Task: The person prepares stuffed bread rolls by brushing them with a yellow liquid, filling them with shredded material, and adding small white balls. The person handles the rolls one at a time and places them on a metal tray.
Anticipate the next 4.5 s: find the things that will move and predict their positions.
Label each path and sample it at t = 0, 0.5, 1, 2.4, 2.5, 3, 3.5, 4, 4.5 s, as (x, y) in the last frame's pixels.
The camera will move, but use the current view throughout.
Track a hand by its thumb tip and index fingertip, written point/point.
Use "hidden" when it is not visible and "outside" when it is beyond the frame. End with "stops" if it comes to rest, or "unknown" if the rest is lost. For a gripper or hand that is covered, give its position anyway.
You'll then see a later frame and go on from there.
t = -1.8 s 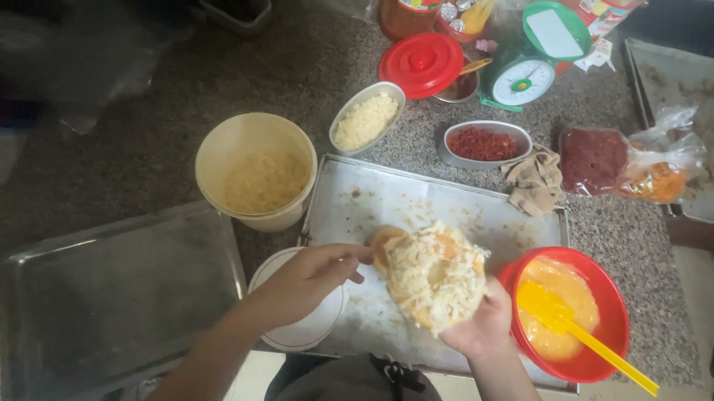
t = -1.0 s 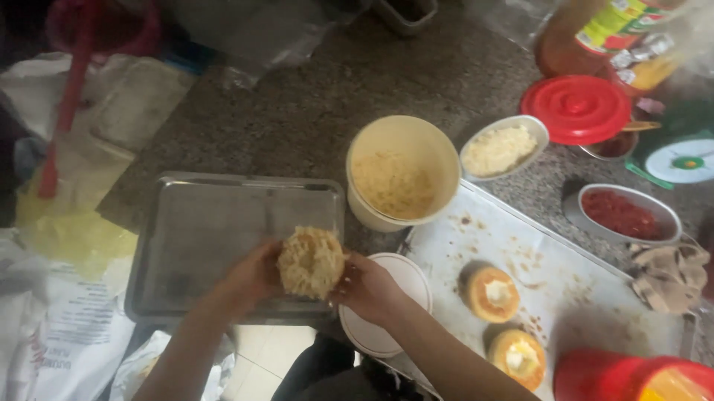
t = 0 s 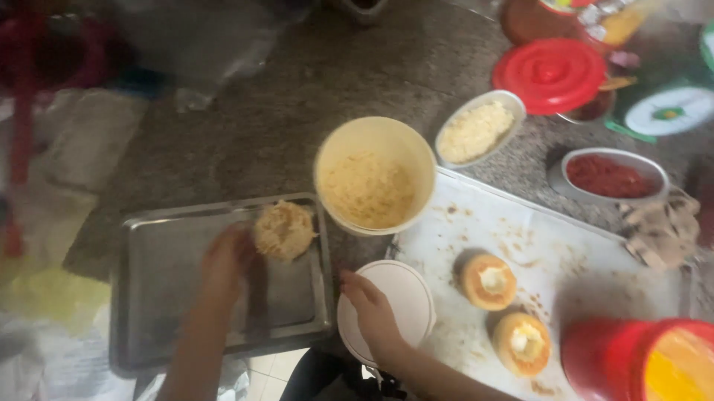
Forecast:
round golden bread roll with hollow center: (489, 282) (489, 282) (508, 297) (601, 349) (600, 354) (636, 350) (700, 365) outside outside
left hand: (239, 241)/(235, 230) (459, 287)/(459, 274) (515, 297)/(507, 270) (597, 334)/(595, 325) (599, 339)/(599, 329) (636, 340)/(635, 334) outside/(695, 315) (669, 397)/outside outside
right hand: (350, 287)/(339, 275) (492, 353)/(477, 348) outside outside outside outside outside outside outside

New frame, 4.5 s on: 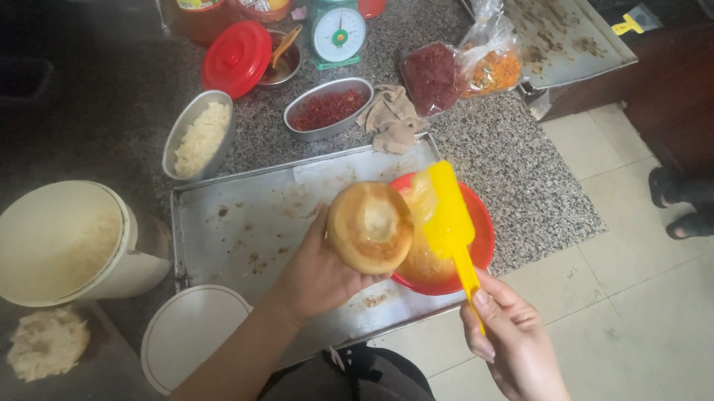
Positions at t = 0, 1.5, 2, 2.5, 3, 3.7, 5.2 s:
round golden bread roll with hollow center: (370, 227) (356, 202) (381, 247) (381, 234) (371, 228) (361, 242) (392, 167)
yellow plastic spatula: (457, 237) (436, 236) (450, 229) (421, 253) (433, 248) (406, 237) (451, 220)
left hand: (331, 203)/(384, 201) (323, 191)/(368, 184) (353, 215)/(398, 224) (360, 210)/(406, 217) (357, 213)/(384, 207) (350, 233)/(356, 217) (391, 195)/(363, 145)
right hand: (476, 299)/(461, 266) (463, 299)/(453, 272) (474, 274)/(459, 252) (458, 293)/(440, 269) (465, 291)/(448, 266) (458, 286)/(450, 266) (455, 290)/(457, 265)

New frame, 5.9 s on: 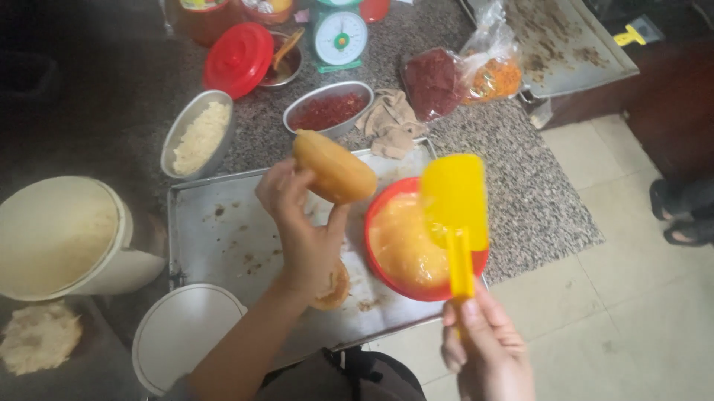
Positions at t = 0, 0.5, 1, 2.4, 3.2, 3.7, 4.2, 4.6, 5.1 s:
round golden bread roll with hollow center: (334, 167) (83, 206) (49, 244) (95, 237) (90, 247) outside (25, 259) outside (102, 239)
yellow plastic spatula: (459, 231) (422, 254) (397, 252) stops
left hand: (344, 200)/(314, 175) (52, 227)/(85, 195) (43, 220)/(55, 216) (105, 254)/(72, 226) (85, 257)/(87, 219) outside (10, 282)/(23, 244) outside (90, 242)/(86, 224)
right hand: (464, 307)/(460, 271) (457, 277)/(457, 252) (410, 269)/(412, 250) (373, 306)/(372, 285) (373, 309)/(370, 287) (374, 300)/(370, 276) (318, 300)/(313, 276) (335, 297)/(331, 276) (336, 306)/(332, 283)

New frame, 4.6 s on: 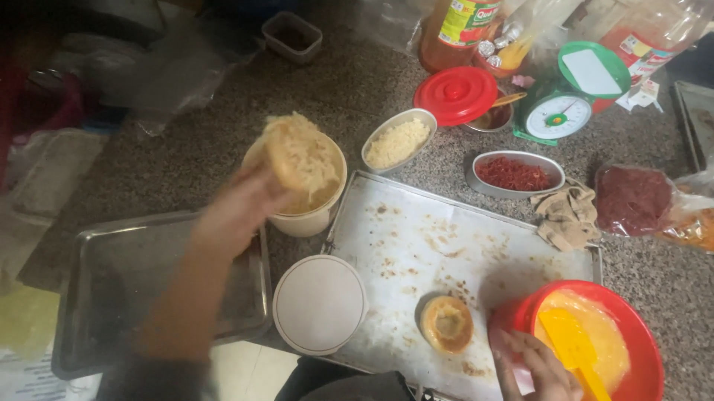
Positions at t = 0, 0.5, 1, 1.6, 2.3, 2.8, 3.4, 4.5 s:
round golden bread roll with hollow center: (299, 158) (312, 190) (305, 169) (241, 186) (180, 310) (153, 259) (161, 236) (165, 233)
left hand: (281, 172)/(288, 142) (306, 188)/(308, 172) (301, 164)/(299, 146) (236, 219)/(250, 187) (171, 316)/(191, 296) (139, 266)/(153, 260) (132, 261)/(149, 248) (160, 270)/(171, 255)
right hand: (497, 356)/(501, 336) (489, 365)/(494, 341) (467, 358)/(473, 338) (403, 336)/(403, 319) (201, 311)/(207, 299) (162, 266)/(168, 262) (172, 239)/(179, 239) (349, 177)/(345, 175)

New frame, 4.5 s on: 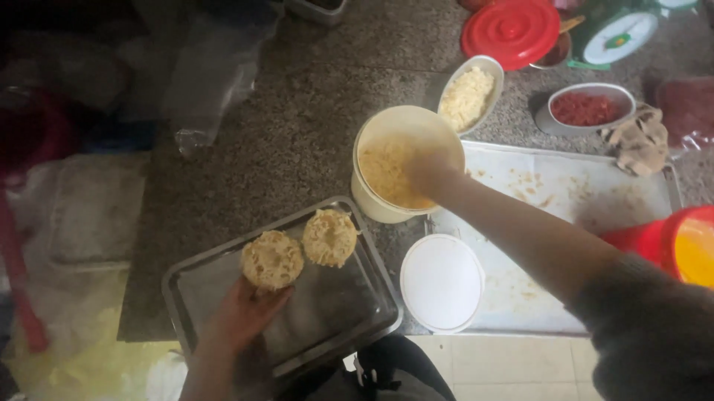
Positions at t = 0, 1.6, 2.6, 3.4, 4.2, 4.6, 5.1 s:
round golden bread roll with hollow center: (272, 260) (254, 281) (375, 227) (390, 255) (383, 254) (376, 272) (379, 286)
left hand: (283, 300)/(287, 281) (275, 318)/(260, 287) (335, 236)/(375, 202) (362, 242)/(369, 210) (345, 253)/(367, 222) (344, 247)/(380, 231) (358, 285)/(379, 237)
right hand: (428, 151)/(422, 150) (418, 170)/(418, 168) (437, 224)/(427, 221) (364, 231)/(365, 215) (399, 220)/(397, 206) (386, 243)/(394, 215) (359, 268)/(356, 261)

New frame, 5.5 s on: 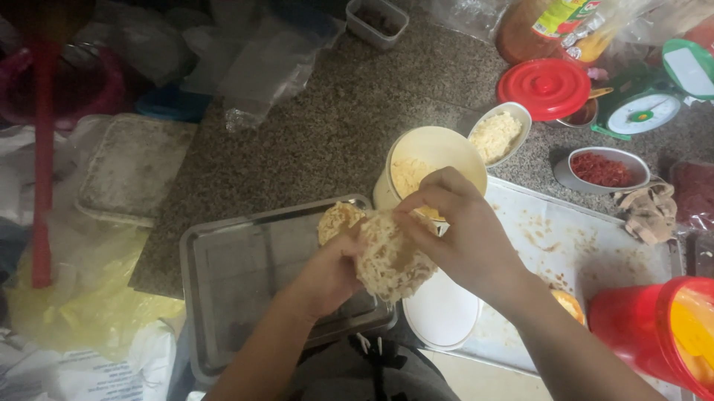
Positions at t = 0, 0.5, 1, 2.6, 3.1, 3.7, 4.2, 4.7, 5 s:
round golden bread roll with hollow center: (395, 256) (365, 231) (343, 211) (330, 226) (322, 236) (325, 233) (326, 227) (327, 232) (323, 236)
left hand: (368, 246)/(395, 220) (334, 208)/(371, 198) (293, 200)/(340, 183) (284, 218)/(338, 196) (268, 243)/(313, 209) (275, 244)/(316, 210) (282, 233)/(321, 209) (289, 227)/(336, 207) (281, 229)/(328, 206)
right hand: (399, 219)/(398, 214) (465, 150)/(458, 154) (394, 178)/(389, 177) (363, 259)/(383, 232) (442, 170)/(442, 170) (434, 172)/(441, 168) (428, 170)/(441, 180) (371, 217)/(376, 214) (373, 216)/(358, 214)

